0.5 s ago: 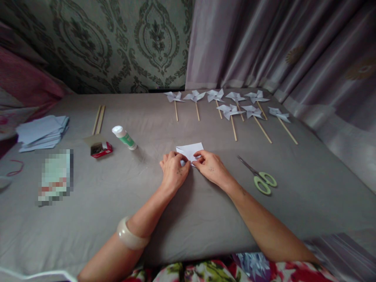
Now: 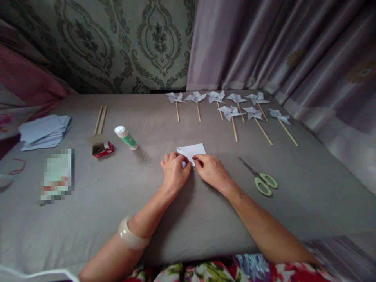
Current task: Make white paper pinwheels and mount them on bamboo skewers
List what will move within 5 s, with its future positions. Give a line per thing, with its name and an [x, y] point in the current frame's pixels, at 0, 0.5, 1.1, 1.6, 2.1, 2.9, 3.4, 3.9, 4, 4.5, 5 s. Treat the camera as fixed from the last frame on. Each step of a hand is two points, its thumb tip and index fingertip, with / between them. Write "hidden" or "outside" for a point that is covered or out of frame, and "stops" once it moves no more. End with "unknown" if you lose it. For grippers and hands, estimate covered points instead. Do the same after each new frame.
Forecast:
left hand: [189, 163]/[188, 164] [181, 162]/[181, 161] [182, 162]/[185, 162] [193, 164]/[194, 157] [201, 169]/[194, 161] [192, 166]/[197, 164] [189, 165]/[193, 165] [186, 167]/[190, 167] [186, 169]/[190, 168] [191, 168]/[190, 170] [190, 168]/[192, 169]
right hand: [196, 161]/[191, 159] [199, 160]/[192, 159] [199, 159]/[191, 159] [212, 158]/[205, 156] [212, 159]/[206, 159] [211, 161]/[205, 153] [204, 165]/[199, 163] [198, 171]/[195, 172] [197, 171]/[194, 172] [193, 173]/[193, 174] [196, 166]/[194, 168]

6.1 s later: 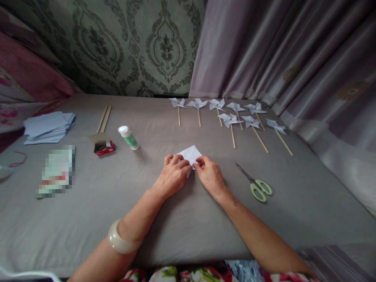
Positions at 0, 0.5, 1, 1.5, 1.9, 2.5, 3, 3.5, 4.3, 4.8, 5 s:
left hand: [189, 171]/[193, 170] [188, 171]/[193, 170] [188, 171]/[193, 169] [188, 172]/[193, 170] [188, 172]/[193, 170] [189, 172]/[193, 170] [188, 174]/[191, 173] [187, 174]/[191, 173] [188, 175]/[190, 174] [181, 162]/[183, 163] [177, 161]/[179, 163]
right hand: [195, 164]/[195, 161] [195, 164]/[194, 163] [194, 164]/[193, 165] [195, 164]/[192, 164] [195, 164]/[192, 165] [195, 165]/[191, 166] [195, 166]/[192, 170] [200, 163]/[194, 160] [196, 165]/[191, 165] [200, 159]/[193, 159] [214, 154]/[208, 152]

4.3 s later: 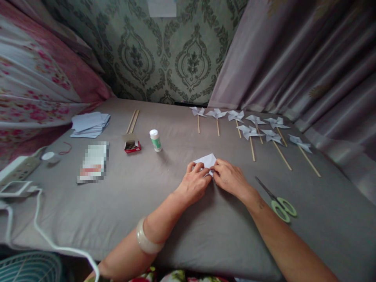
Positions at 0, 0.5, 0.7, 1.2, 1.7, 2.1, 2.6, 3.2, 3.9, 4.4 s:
white paper pinwheel: [207, 165] [210, 166] [212, 167] [213, 167] [213, 167] [212, 171] [211, 173] [210, 174] [209, 172] [207, 171]
left hand: [208, 181]/[209, 181] [202, 168]/[204, 168] [198, 166]/[199, 168] [202, 171]/[200, 173] [199, 161]/[197, 162] [200, 162]/[198, 163] [202, 169]/[203, 167] [205, 184]/[205, 186] stops
right hand: [216, 172]/[210, 172] [221, 167]/[212, 166] [234, 164]/[228, 161] [230, 170]/[225, 165] [228, 178]/[222, 168] [219, 183]/[215, 184] [212, 186]/[209, 186] [210, 184]/[209, 187] [213, 177]/[210, 177] [211, 176]/[213, 170]

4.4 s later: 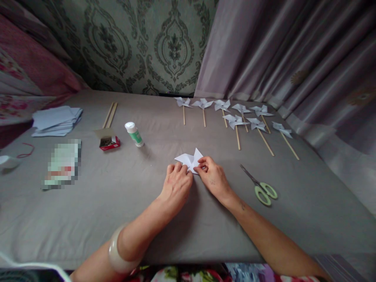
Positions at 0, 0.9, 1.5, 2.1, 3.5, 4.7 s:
left hand: [189, 179]/[189, 181] [188, 179]/[190, 179] [188, 179]/[190, 178] [188, 179]/[191, 177] [189, 178]/[192, 176] [186, 170]/[179, 174]
right hand: [196, 168]/[197, 162] [195, 168]/[194, 163] [194, 167]/[192, 166] [194, 167]/[189, 168] [198, 169]/[193, 171] [213, 154]/[207, 153]

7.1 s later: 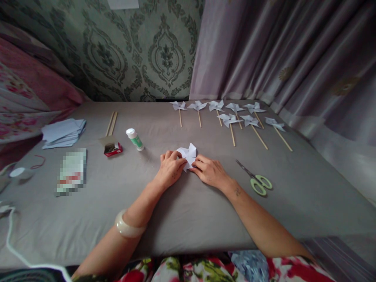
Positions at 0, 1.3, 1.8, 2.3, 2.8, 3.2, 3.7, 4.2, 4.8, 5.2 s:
right hand: [191, 169]/[192, 168] [191, 160]/[189, 160] [191, 159]/[190, 158] [191, 158]/[190, 158] [191, 159]/[191, 158] [190, 158]/[191, 158] [192, 156]/[191, 157] [191, 161]/[186, 160] [190, 161]/[187, 162] [193, 158]/[188, 156]

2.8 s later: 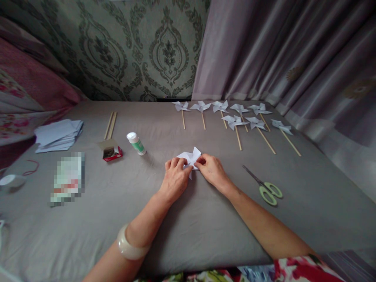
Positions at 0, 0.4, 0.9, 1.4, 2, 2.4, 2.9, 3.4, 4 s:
left hand: [188, 172]/[194, 168] [188, 172]/[193, 168] [188, 172]/[193, 169] [189, 172]/[192, 170] [189, 172]/[192, 171] [188, 172]/[192, 171] [186, 170]/[190, 170] [170, 161]/[177, 160] [122, 149]/[125, 147]

